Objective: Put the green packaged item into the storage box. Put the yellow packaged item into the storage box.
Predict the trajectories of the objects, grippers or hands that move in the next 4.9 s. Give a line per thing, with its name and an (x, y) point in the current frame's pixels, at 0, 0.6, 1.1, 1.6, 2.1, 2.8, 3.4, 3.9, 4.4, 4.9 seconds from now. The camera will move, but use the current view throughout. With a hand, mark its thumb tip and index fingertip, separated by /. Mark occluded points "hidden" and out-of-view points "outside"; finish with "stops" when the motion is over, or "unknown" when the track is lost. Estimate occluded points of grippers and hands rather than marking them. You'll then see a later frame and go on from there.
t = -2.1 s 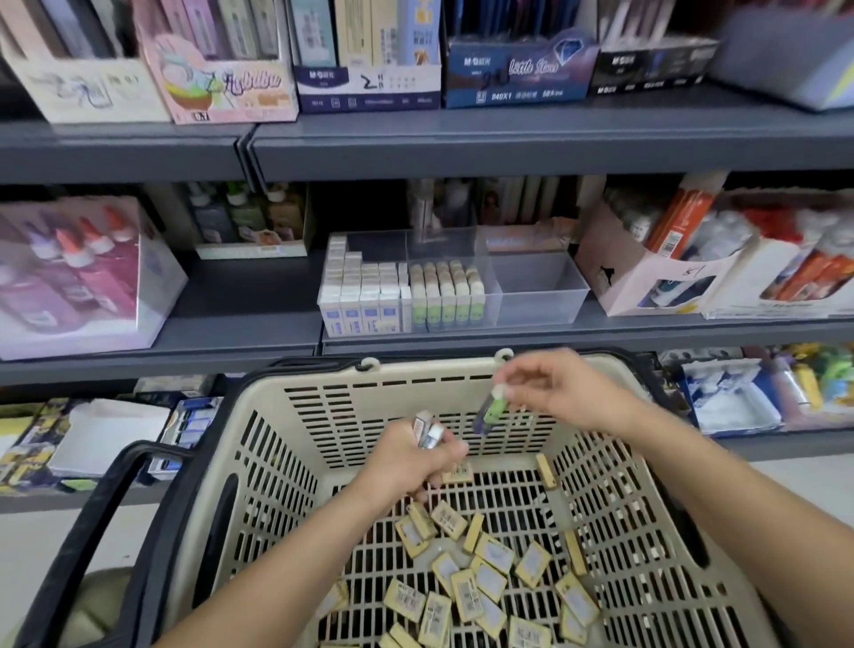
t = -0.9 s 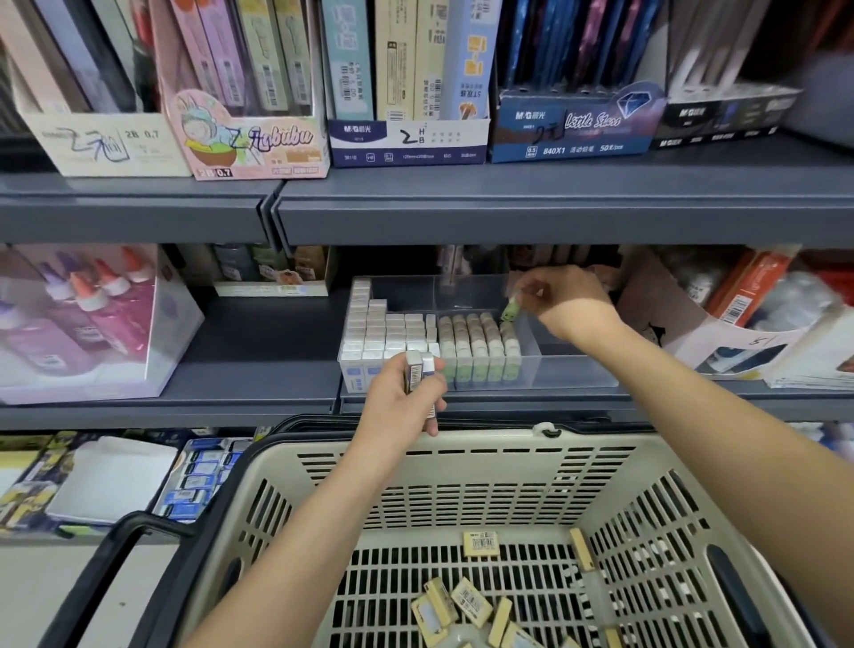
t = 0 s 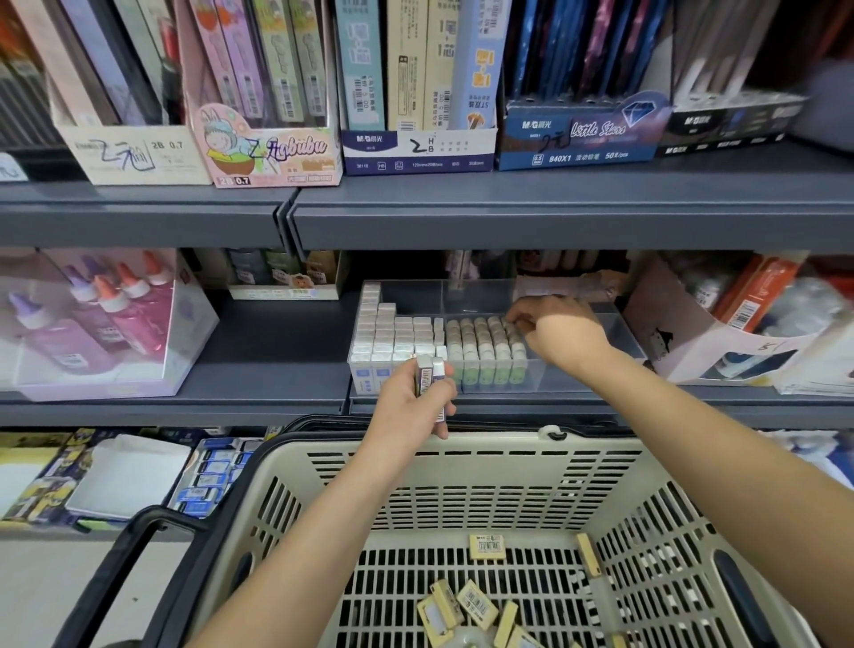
green packaged eraser: (438, 371) (498, 382) (545, 332) (537, 339) (533, 366) stops
green packaged eraser: (423, 375) (474, 376) (451, 360) (480, 360) (482, 372) (537, 334) (542, 336) (533, 348) hidden hidden
left hand: (451, 385)/(454, 372) (500, 387)/(509, 379) (469, 361)/(469, 371) (479, 369)/(477, 355) (482, 370)/(472, 345) (477, 358)/(483, 346) (383, 361)/(378, 340) (389, 370)/(389, 356) (421, 464)/(429, 444) (456, 596)/(452, 583)
right hand: (523, 314)/(507, 312) (515, 372)/(495, 357) (553, 315)/(556, 314) (538, 317)/(537, 315) (533, 351)/(525, 349) (554, 336)/(550, 327) (547, 324)/(550, 330) (536, 341)/(533, 342) (539, 428)/(532, 433) outside/(496, 646)

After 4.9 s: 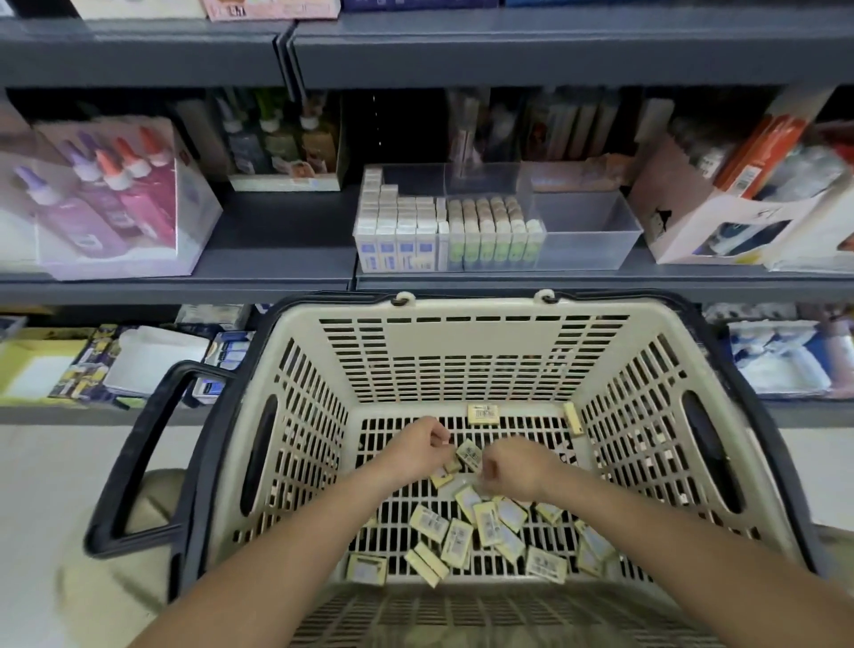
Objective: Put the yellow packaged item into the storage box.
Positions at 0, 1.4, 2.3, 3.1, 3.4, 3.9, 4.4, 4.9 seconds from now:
yellow packaged eraser: hidden hidden (458, 460) (573, 249) (592, 205) (549, 251) stops
yellow packaged eraser: hidden hidden (440, 469) (512, 255) (510, 260) (504, 263) (533, 258) (553, 220)
yellow packaged eraser: hidden hidden hidden (478, 252) (479, 257) (476, 258) (504, 250) (483, 251)
left hand: (455, 445)/(452, 437) (453, 497)/(456, 483) (468, 427)/(480, 454) (511, 254)/(504, 243) (505, 261)/(503, 246) (501, 260)/(494, 240) (526, 252)/(525, 239) (489, 252)/(492, 235)
right hand: (478, 489)/(488, 483) (450, 543)/(459, 509) (462, 457)/(462, 443) (593, 245)/(591, 232) (599, 203)/(601, 192) (552, 226)/(552, 246) (537, 238)/(531, 238) (561, 209)/(556, 208)

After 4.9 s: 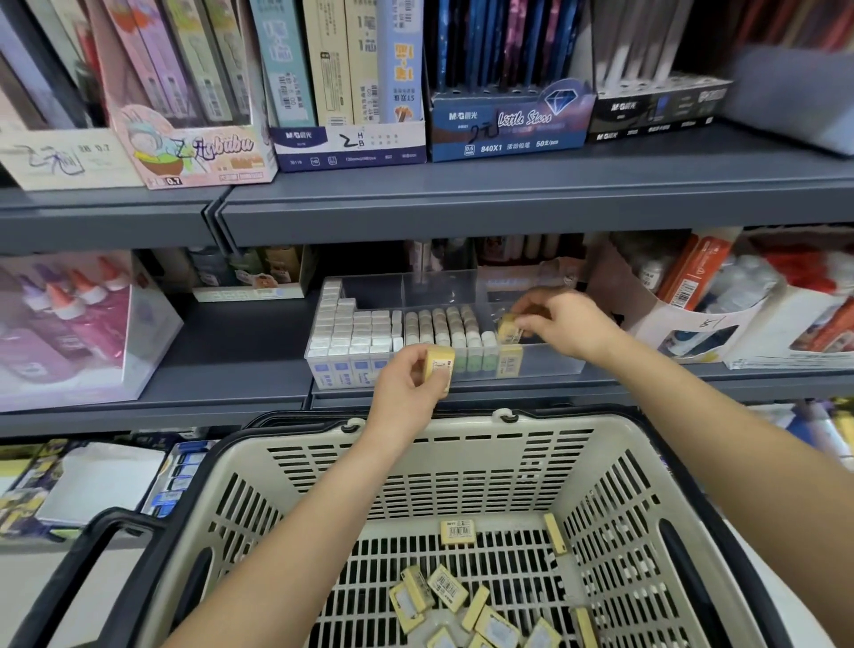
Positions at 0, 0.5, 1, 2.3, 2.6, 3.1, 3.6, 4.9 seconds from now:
yellow packaged eraser: (438, 367) (466, 365) (526, 300) (507, 334) stops
yellow packaged eraser: hidden hidden hidden outside outside outside (362, 614) (346, 592)
left hand: (444, 369)/(445, 352) (462, 368)/(463, 348) (446, 397)/(445, 381) (360, 572)/(358, 564) (342, 613)/(349, 601) outside/(336, 645) (379, 617)/(388, 583) (378, 586)/(368, 558)
right hand: (515, 319)/(510, 316) (501, 319)/(495, 317) (535, 292)/(530, 286) outside outside (435, 617)/(433, 601) (439, 605)/(418, 563) (415, 601)/(424, 586)

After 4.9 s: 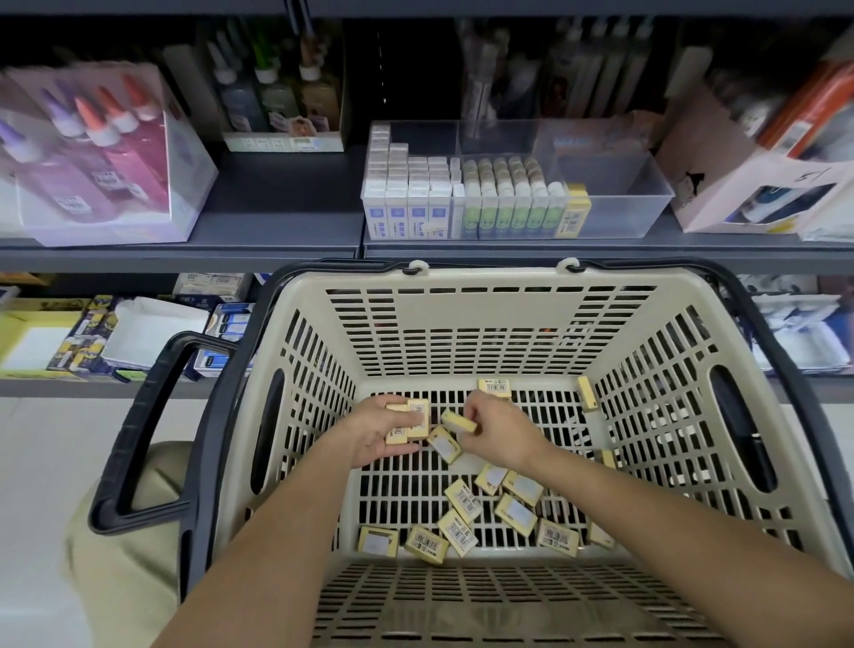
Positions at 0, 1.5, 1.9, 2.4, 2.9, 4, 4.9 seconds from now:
yellow packaged eraser: (459, 422) (526, 325) (617, 162) (566, 187) (571, 178) stops
yellow packaged eraser: hidden (467, 305) (520, 192) (521, 199) (523, 205) (567, 169) (568, 174)
yellow packaged eraser: (416, 418) (482, 332) (542, 215) (540, 218) (546, 226) (526, 210) (598, 216)
yellow packaged eraser: (398, 425) (446, 319) (503, 206) (504, 209) (504, 212) (499, 219) (509, 228)
left hand: (425, 422)/(414, 404) (486, 322)/(482, 291) (543, 214)/(539, 178) (541, 214)/(533, 184) (542, 213)/(534, 187) (527, 213)/(525, 202) (510, 221)/(519, 205)
right hand: (458, 436)/(467, 425) (541, 320)/(530, 311) (626, 163)/(628, 151) (577, 177)/(561, 180) (543, 205)/(539, 200) (575, 156)/(575, 162) (607, 188)/(596, 197)

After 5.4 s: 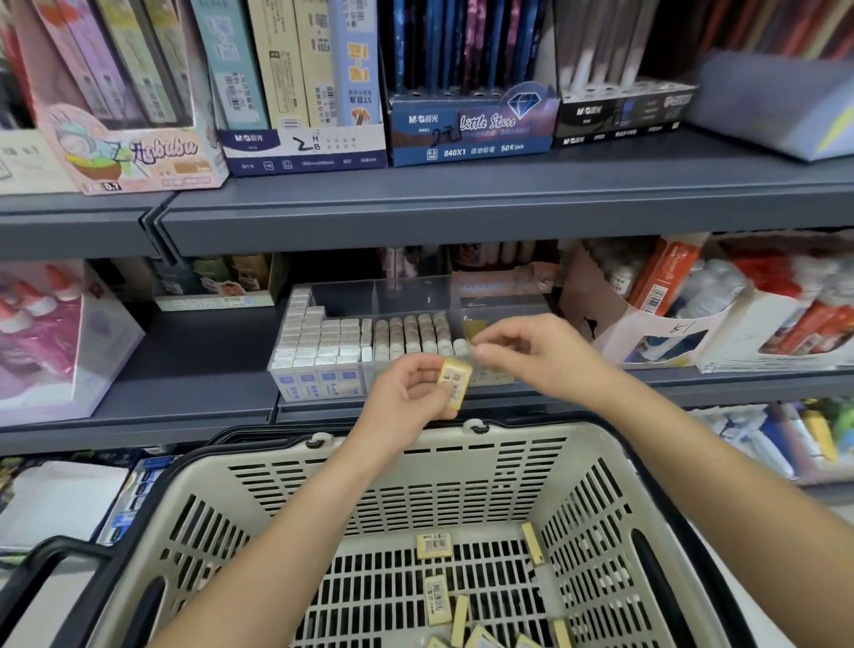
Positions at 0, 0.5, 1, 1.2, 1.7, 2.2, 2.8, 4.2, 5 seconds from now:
yellow packaged eraser: (454, 383) (518, 329) (504, 347) stops
yellow packaged eraser: hidden hidden hidden hidden hidden hidden hidden (436, 516) (511, 323)
yellow packaged eraser: hidden hidden hidden hidden hidden hidden hidden (398, 521) (447, 375)
yellow packaged eraser: (436, 599) (436, 599) (436, 599) (436, 599) (436, 599) (412, 590) (392, 580) (380, 501) (413, 373)
left hand: (451, 387)/(453, 365) (459, 425)/(456, 408) (442, 436)/(447, 420) (427, 485)/(435, 467) (418, 616)/(418, 605) (433, 613)/(430, 602) (412, 595)/(412, 591) (420, 518)/(410, 494) (448, 375)/(443, 367)
right hand: (474, 351)/(468, 346) (521, 319)/(518, 316) (518, 330)/(506, 326) (520, 352)/(505, 347) (455, 607)/(449, 580) (412, 595)/(417, 580) (385, 623)/(395, 562) (442, 519)/(441, 496) (523, 316)/(515, 305)

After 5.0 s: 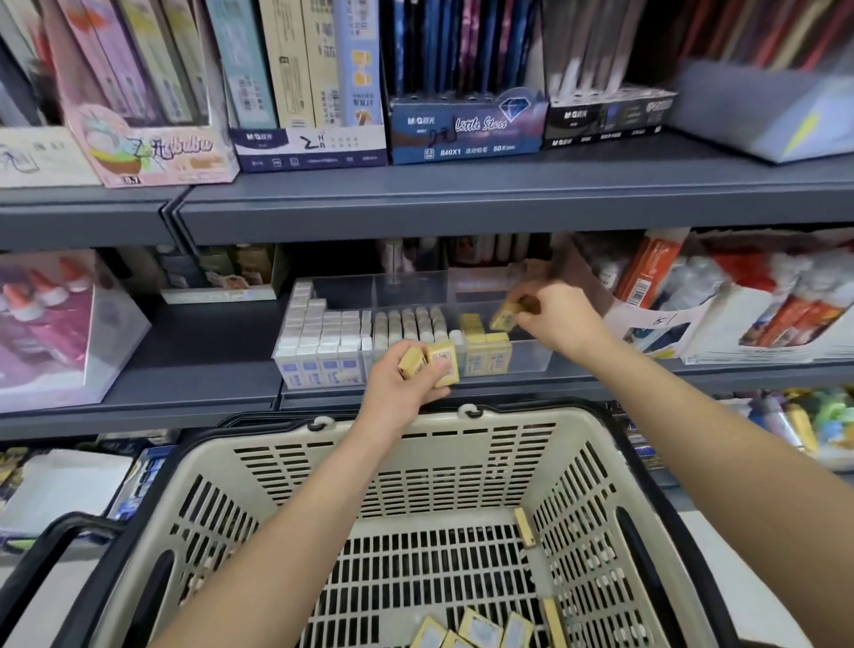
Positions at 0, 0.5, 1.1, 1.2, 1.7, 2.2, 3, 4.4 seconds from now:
yellow packaged eraser: (504, 315) (494, 331) (495, 329) (495, 329) hidden hidden hidden hidden
yellow packaged eraser: (443, 362) (447, 364) (501, 313) (509, 301) (493, 323) hidden hidden hidden
yellow packaged eraser: (411, 361) (413, 360) (431, 364) (438, 356) (444, 359) (472, 351) (494, 320) (492, 315)
left hand: (444, 362)/(439, 354) (446, 358)/(441, 349) (445, 362)/(450, 351) (446, 362)/(453, 346) (446, 368)/(445, 346) (460, 370)/(463, 354) (429, 425)/(432, 413) outside
right hand: (516, 308)/(508, 298) (495, 315)/(488, 313) (512, 303)/(506, 298) (517, 292)/(511, 284) (499, 316)/(488, 316) (476, 346)/(470, 340) (502, 317)/(493, 317) outside/(433, 631)

